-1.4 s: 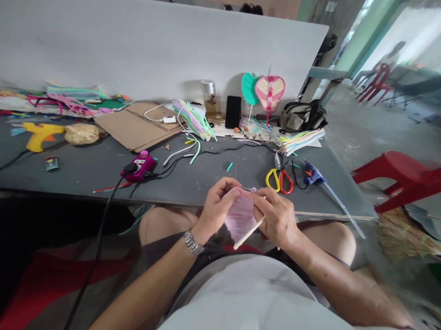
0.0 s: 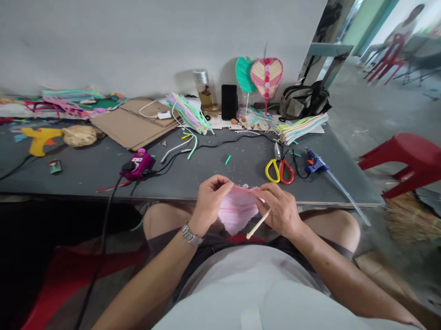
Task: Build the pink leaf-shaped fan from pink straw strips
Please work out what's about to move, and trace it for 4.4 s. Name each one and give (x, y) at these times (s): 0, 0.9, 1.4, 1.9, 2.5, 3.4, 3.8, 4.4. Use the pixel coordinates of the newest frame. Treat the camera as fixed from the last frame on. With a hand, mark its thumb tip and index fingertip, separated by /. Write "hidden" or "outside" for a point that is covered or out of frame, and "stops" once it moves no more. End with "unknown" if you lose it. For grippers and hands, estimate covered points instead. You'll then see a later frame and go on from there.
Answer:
pink leaf-shaped straw fan: (236, 209) (233, 213) (237, 192) (236, 189) (237, 188) (237, 192) stops
thin wooden stick: (258, 224) (248, 221) (246, 169) (232, 167) (230, 168) (226, 176) (229, 180) (228, 181)
left hand: (234, 184)/(230, 188) (240, 188)/(241, 186) (236, 169)/(236, 169) (224, 171)/(225, 169) (223, 174)/(226, 171) (227, 173)/(226, 176) stops
right hand: (257, 199)/(251, 195) (257, 194)/(251, 199) (251, 167)/(243, 171) (238, 166)/(233, 170) (235, 163)/(231, 168) (234, 169)/(229, 172) stops

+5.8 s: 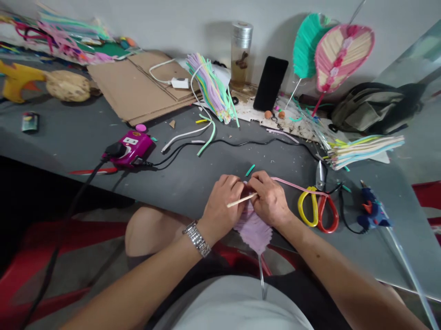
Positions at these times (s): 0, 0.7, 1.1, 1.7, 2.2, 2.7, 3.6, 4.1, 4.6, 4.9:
thin wooden stick: (243, 199) (243, 199) (260, 193) (254, 190) (257, 186) (251, 183) (243, 191) (244, 193) (243, 194) (249, 192)
long pink straw strip: (286, 182) (287, 183) (297, 188) (294, 187) (302, 189) (300, 172) (284, 176) stops
left hand: (246, 195)/(246, 196) (246, 196)/(247, 194) (246, 195)/(246, 194) (249, 196)/(247, 191) (246, 195)/(246, 188) (247, 196)/(246, 187) (246, 196)/(244, 194) stops
right hand: (258, 192)/(248, 192) (258, 191)/(247, 192) (267, 186)/(257, 184) (263, 186)/(254, 187) (265, 183)/(257, 183) (265, 176)/(257, 180) (257, 186)/(248, 189) (258, 187)/(248, 190) (255, 187)/(248, 190) (259, 186)/(251, 189)

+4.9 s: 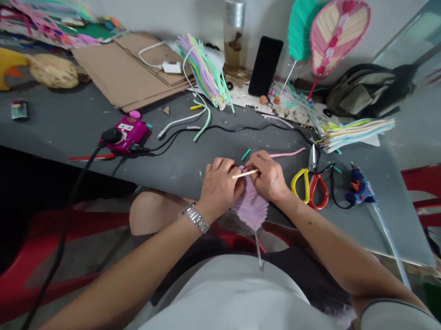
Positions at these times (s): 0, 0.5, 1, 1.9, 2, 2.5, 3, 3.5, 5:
thin wooden stick: (245, 173) (244, 190) (242, 190) (242, 187) stops
right hand: (255, 168)/(247, 170) (255, 178)/(243, 176) (254, 178)/(243, 179) (254, 177)/(245, 180) (254, 177)/(245, 179) (255, 179)/(242, 177) (251, 177)/(242, 178) stops

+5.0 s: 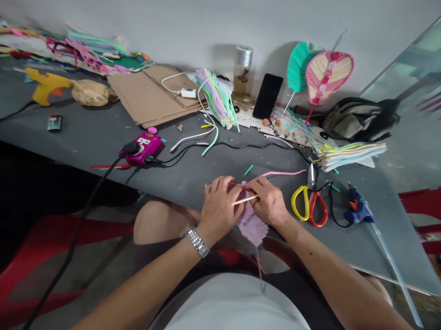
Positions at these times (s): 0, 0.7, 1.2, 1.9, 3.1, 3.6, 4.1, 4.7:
thin wooden stick: (245, 200) (255, 200) (268, 159) stops
long pink straw strip: (276, 173) (275, 175) (266, 176) (287, 175) (285, 177) (288, 180) (288, 180) (296, 174)
left hand: (244, 199)/(244, 188) (247, 202)/(244, 190) (250, 207)/(244, 189) (252, 209)/(245, 192) (240, 198)/(239, 189) (240, 198)/(240, 187) (240, 198)/(244, 189) (241, 192)/(244, 187)
right hand: (253, 192)/(245, 191) (257, 189)/(249, 189) (272, 164)/(271, 168) (254, 183)/(249, 188) (254, 186)/(248, 192) (256, 186)/(249, 191) (254, 184)/(251, 189) (256, 181)/(251, 187)

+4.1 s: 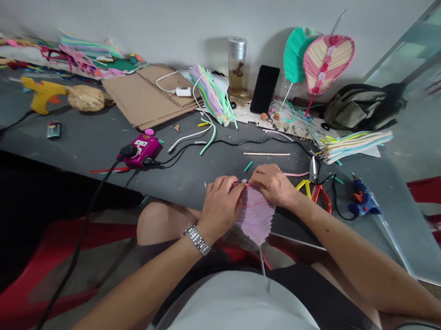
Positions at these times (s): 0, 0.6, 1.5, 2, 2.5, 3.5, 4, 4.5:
blue hot glue gun: (364, 199) (364, 199) (360, 192) (386, 194) (320, 188) (274, 178) stops
long pink straw strip: (289, 174) (297, 168) (278, 173) (284, 174) (281, 169) (269, 137) (265, 129) (270, 134)
left hand: (241, 195)/(244, 186) (242, 190)/(244, 184) (248, 181)/(243, 185) (252, 182)/(253, 183) (250, 179)/(251, 182) (244, 176)/(244, 179) stops
right hand: (254, 181)/(251, 186) (256, 177)/(252, 183) (367, 191)/(363, 194) (354, 197)/(351, 194) (308, 200)/(299, 198) (269, 188)/(275, 197) (269, 187)/(280, 199) (268, 187)/(286, 200)

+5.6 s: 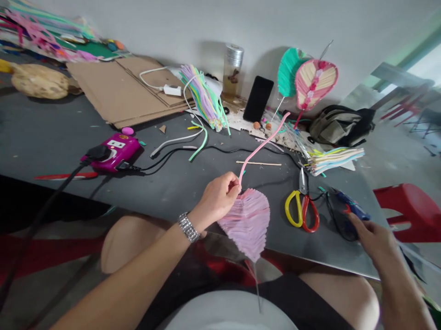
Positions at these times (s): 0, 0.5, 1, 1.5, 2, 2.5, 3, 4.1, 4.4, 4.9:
long pink straw strip: (263, 144) (273, 174) (282, 183) (281, 183) (279, 182) (281, 182) (279, 184) (279, 184) (281, 184) (286, 185)
left hand: (237, 186)/(238, 189) (238, 188)/(239, 191) (226, 199)/(230, 193) (227, 201)/(232, 198) (226, 202)/(233, 199) (237, 205)/(239, 199) (238, 207)/(240, 200) (238, 207)/(241, 201) (239, 208)/(240, 205) (240, 207)/(242, 198)
right hand: (345, 215)/(354, 227) (244, 186)/(237, 189) (244, 189)/(245, 194) (253, 191)/(246, 198) (253, 193)/(247, 200) (251, 193)/(246, 201) (250, 193)/(245, 201) (249, 194)/(245, 201) (250, 193)/(244, 198) (256, 190)/(249, 194)

